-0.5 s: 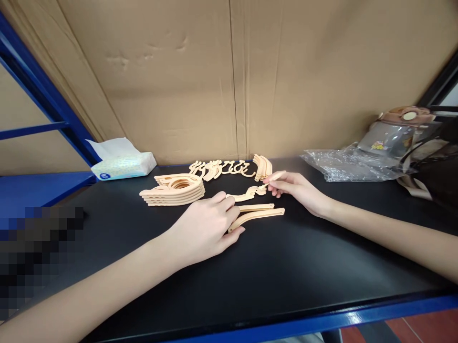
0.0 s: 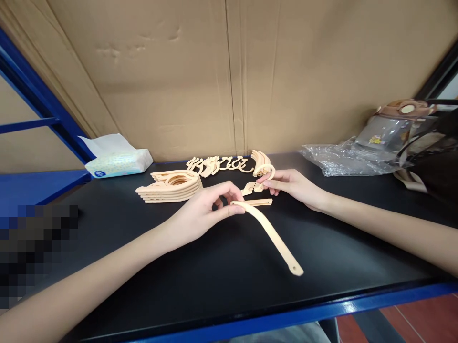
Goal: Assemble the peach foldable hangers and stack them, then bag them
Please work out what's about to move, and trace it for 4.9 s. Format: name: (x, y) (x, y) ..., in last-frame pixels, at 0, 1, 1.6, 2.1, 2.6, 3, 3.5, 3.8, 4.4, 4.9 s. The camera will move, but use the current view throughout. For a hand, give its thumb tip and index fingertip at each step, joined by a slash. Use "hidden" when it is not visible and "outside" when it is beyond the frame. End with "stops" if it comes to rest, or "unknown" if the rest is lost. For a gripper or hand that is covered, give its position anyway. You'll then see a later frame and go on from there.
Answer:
peach hanger hook: (268, 171) (264, 174) (265, 173) (265, 174) (263, 177) stops
long curved peach hanger arm: (270, 232) (197, 199) (216, 199) (231, 198) stops
left hand: (245, 207)/(240, 207) (231, 194)/(225, 199) (237, 199)/(244, 187) (243, 206)/(248, 201) (244, 209)/(251, 200) stops
right hand: (263, 184)/(255, 184) (264, 188)/(258, 181) (265, 184)/(260, 178) (264, 187)/(263, 182) (263, 189)/(256, 178) (261, 191)/(255, 180) (258, 191)/(258, 184) (258, 190)/(260, 185) (259, 190)/(260, 180) (257, 190)/(261, 176)

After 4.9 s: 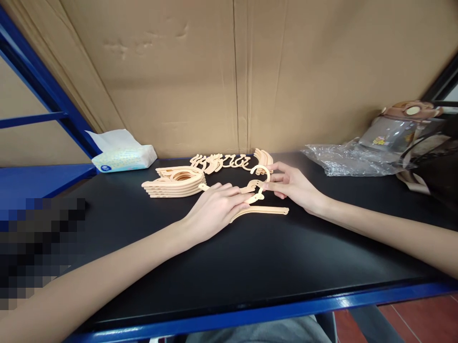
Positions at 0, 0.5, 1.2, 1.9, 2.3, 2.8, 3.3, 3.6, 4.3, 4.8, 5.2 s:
peach hanger hook: (264, 173) (263, 173) (262, 170) (238, 165) (234, 171) (239, 173) (242, 174) (242, 174) (242, 174) (266, 193) (256, 196)
long curved peach hanger arm: (233, 196) (231, 195) (222, 193) (220, 205) (215, 205) (217, 211) (219, 215) (219, 212) (206, 206) (252, 218) (258, 209)
long curved peach hanger arm: (258, 210) (258, 210) (258, 210) (258, 194) (261, 196) (262, 198) (263, 201) (262, 204) (260, 191) (256, 171) (253, 187)
left hand: (250, 204)/(254, 196) (248, 202)/(251, 196) (242, 198)/(247, 193) (243, 187)/(239, 192) (241, 186)/(239, 183) (244, 191)/(245, 189) (247, 200)/(248, 198) (245, 197)/(248, 195) (246, 200)/(231, 211) (255, 224)/(255, 217) (243, 208)/(248, 206)
right hand: (260, 186)/(264, 172) (260, 186)/(264, 174) (256, 193)/(257, 176) (262, 193)/(258, 203) (258, 200)/(274, 207) (258, 202)/(266, 202) (259, 206)/(265, 201) (259, 206)/(268, 207) (261, 199)/(260, 188) (262, 197)/(264, 196) (273, 192)/(263, 192)

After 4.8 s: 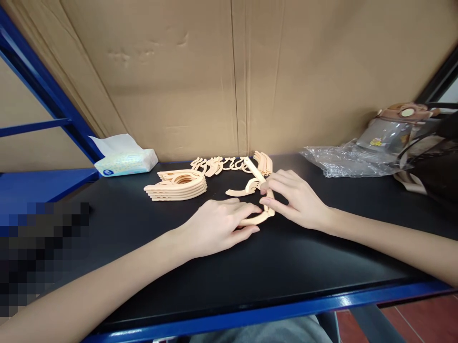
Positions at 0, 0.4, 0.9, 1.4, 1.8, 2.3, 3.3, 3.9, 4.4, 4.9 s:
peach hanger hook: (266, 195) (257, 198) (267, 201) (264, 204) hidden hidden (272, 178) (274, 178) (275, 179) (271, 186)
long curved peach hanger arm: (253, 220) (259, 212) (266, 213) (265, 213) (269, 206) (272, 190) (269, 201) (267, 204) (269, 208) (267, 210)
long curved peach hanger arm: (257, 174) (253, 190) (261, 196) (256, 199) (269, 188) (275, 179) (270, 174) (272, 170) (273, 171) (270, 176)
small peach hanger end clip: (240, 192) (240, 192) (240, 192) (240, 192) (241, 194) (238, 179) (232, 189) (241, 205) (243, 212) (244, 212)
left hand: (256, 227)/(256, 219) (244, 211)/(249, 209) (246, 211)/(254, 205) (237, 199)/(235, 200) (229, 198)/(231, 200) (223, 196)/(239, 185) (236, 188)/(231, 207) (246, 205)/(237, 219) (256, 220)/(238, 224) (251, 216)/(237, 222)
right hand: (263, 200)/(264, 198) (274, 194)/(264, 195) (275, 196)/(266, 198) (260, 221)/(259, 213) (269, 206)/(271, 210) (269, 196)/(268, 197) (271, 201)/(252, 199) (262, 208)/(266, 207) (263, 213)/(263, 212) (261, 216)/(262, 217)

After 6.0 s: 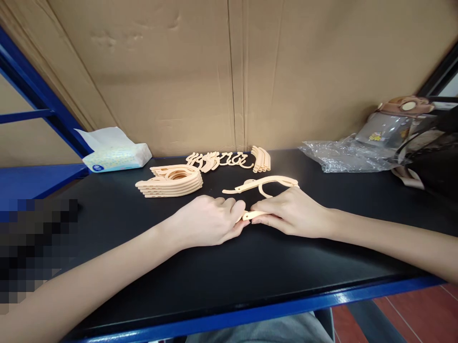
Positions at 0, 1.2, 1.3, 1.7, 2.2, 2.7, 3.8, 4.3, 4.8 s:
peach hanger hook: (265, 188) (260, 184) (259, 184) (264, 172) (261, 175) (258, 179) (261, 196) (245, 225) hidden
long curved peach hanger arm: (264, 212) (270, 212) (272, 215) (267, 202) (263, 206) (265, 212) (259, 214) (237, 233) (226, 211)
long curved peach hanger arm: (268, 179) (261, 179) (261, 178) (261, 164) (260, 166) (258, 171) (261, 187) (253, 224) (237, 229)
small peach hanger end clip: (236, 216) (231, 226) (218, 221) (244, 181) (251, 188) (261, 203) (248, 197) (241, 214) (243, 207)
left hand: (246, 218)/(231, 218) (236, 225)/(234, 227) (237, 227)/(238, 229) (227, 201)/(243, 204) (248, 215)/(245, 211) (244, 220)/(251, 218) (242, 200)/(235, 189) (250, 214)/(246, 209) (243, 217)/(250, 216)
right hand: (256, 218)/(255, 218) (269, 180)/(265, 185) (269, 180)/(262, 183) (280, 174)/(266, 172) (274, 178)/(263, 176) (270, 183)/(259, 179) (262, 200)/(254, 199) (261, 218)/(245, 210) (262, 199)/(251, 187)

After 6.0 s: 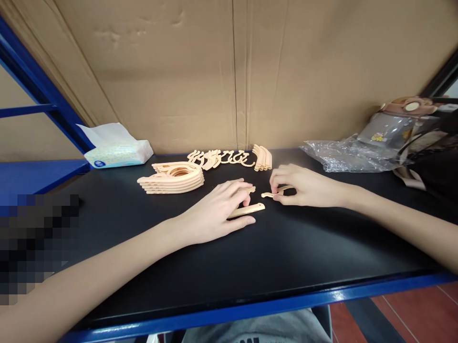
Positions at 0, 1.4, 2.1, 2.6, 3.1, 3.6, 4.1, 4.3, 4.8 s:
peach hanger hook: hidden hidden hidden hidden (228, 200) (232, 194) (235, 199) (236, 201) (239, 206)
long curved peach hanger arm: hidden (240, 189) (242, 190) (243, 192) (227, 188) (223, 186) (222, 184) (222, 184) (225, 207)
long curved peach hanger arm: (242, 212) (244, 199) (246, 200) (247, 203) (244, 218) (249, 222) (247, 230) (244, 229) (251, 218)
small peach hanger end clip: (248, 191) (249, 185) (251, 187) (252, 189) (240, 184) (233, 181) (234, 188) (234, 191) (235, 197)
small peach hanger end clip: (274, 193) (269, 191) (270, 193) (271, 199) (278, 213) (258, 204) (251, 218) (248, 220) (249, 209)
left hand: (253, 220)/(248, 212) (250, 202)/(260, 189) (250, 205)/(261, 198) (251, 207)/(258, 206) (236, 204)/(242, 205) (241, 194)/(248, 181) (237, 190)/(242, 195) (238, 190)/(242, 194) (227, 195)/(244, 194)
right hand: (275, 197)/(279, 199) (261, 197)/(270, 206) (262, 198)/(274, 202) (263, 204)/(272, 201) (275, 217)/(276, 221) (265, 212)/(250, 202) (265, 223)/(254, 233) (263, 239)/(257, 232) (267, 191)/(262, 190)

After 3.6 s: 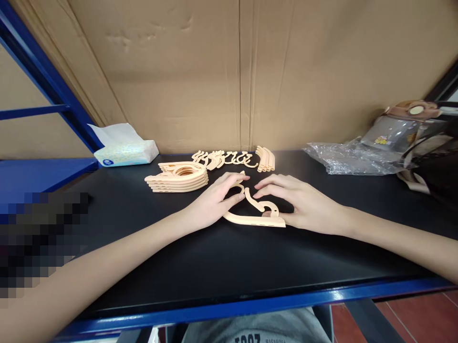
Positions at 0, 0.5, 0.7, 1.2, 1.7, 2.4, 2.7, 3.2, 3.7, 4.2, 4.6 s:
peach hanger hook: (236, 193) (239, 199) (240, 201) (243, 206) (262, 200) (259, 184) (257, 186) (254, 186) (254, 188) (249, 190) (218, 155)
long curved peach hanger arm: (228, 186) (226, 184) (226, 184) (229, 206) (262, 212) (263, 200) (261, 205) (258, 207) (259, 210) (255, 213) (217, 170)
long curved peach hanger arm: (253, 221) (251, 229) (248, 228) (254, 217) (263, 190) (263, 174) (261, 175) (259, 177) (260, 178) (256, 181) (220, 143)
small peach hanger end clip: (238, 181) (238, 188) (238, 190) (239, 197) (251, 206) (247, 193) (245, 197) (241, 199) (242, 203) (239, 206) (201, 165)
small peach hanger end clip: (262, 204) (254, 217) (252, 219) (252, 209) (251, 194) (247, 179) (246, 183) (243, 184) (228, 173) (213, 162) (201, 152)
left hand: (245, 194)/(252, 181) (241, 190)/(245, 195) (242, 190)/(246, 194) (231, 194)/(247, 194) (252, 222)/(252, 177) (248, 205)/(251, 178) (246, 214)/(254, 179) (245, 211)/(257, 178) (245, 213)/(258, 179) (248, 218)/(258, 181) (214, 177)/(219, 147)
right hand: (268, 212)/(254, 202) (269, 223)/(257, 232) (266, 238)/(260, 231) (270, 191)/(266, 190) (267, 202)/(255, 181) (275, 179)/(284, 190) (274, 183)/(280, 194) (271, 190)/(281, 197) (271, 193)/(270, 197) (269, 195)/(270, 200) (271, 176)/(261, 186)

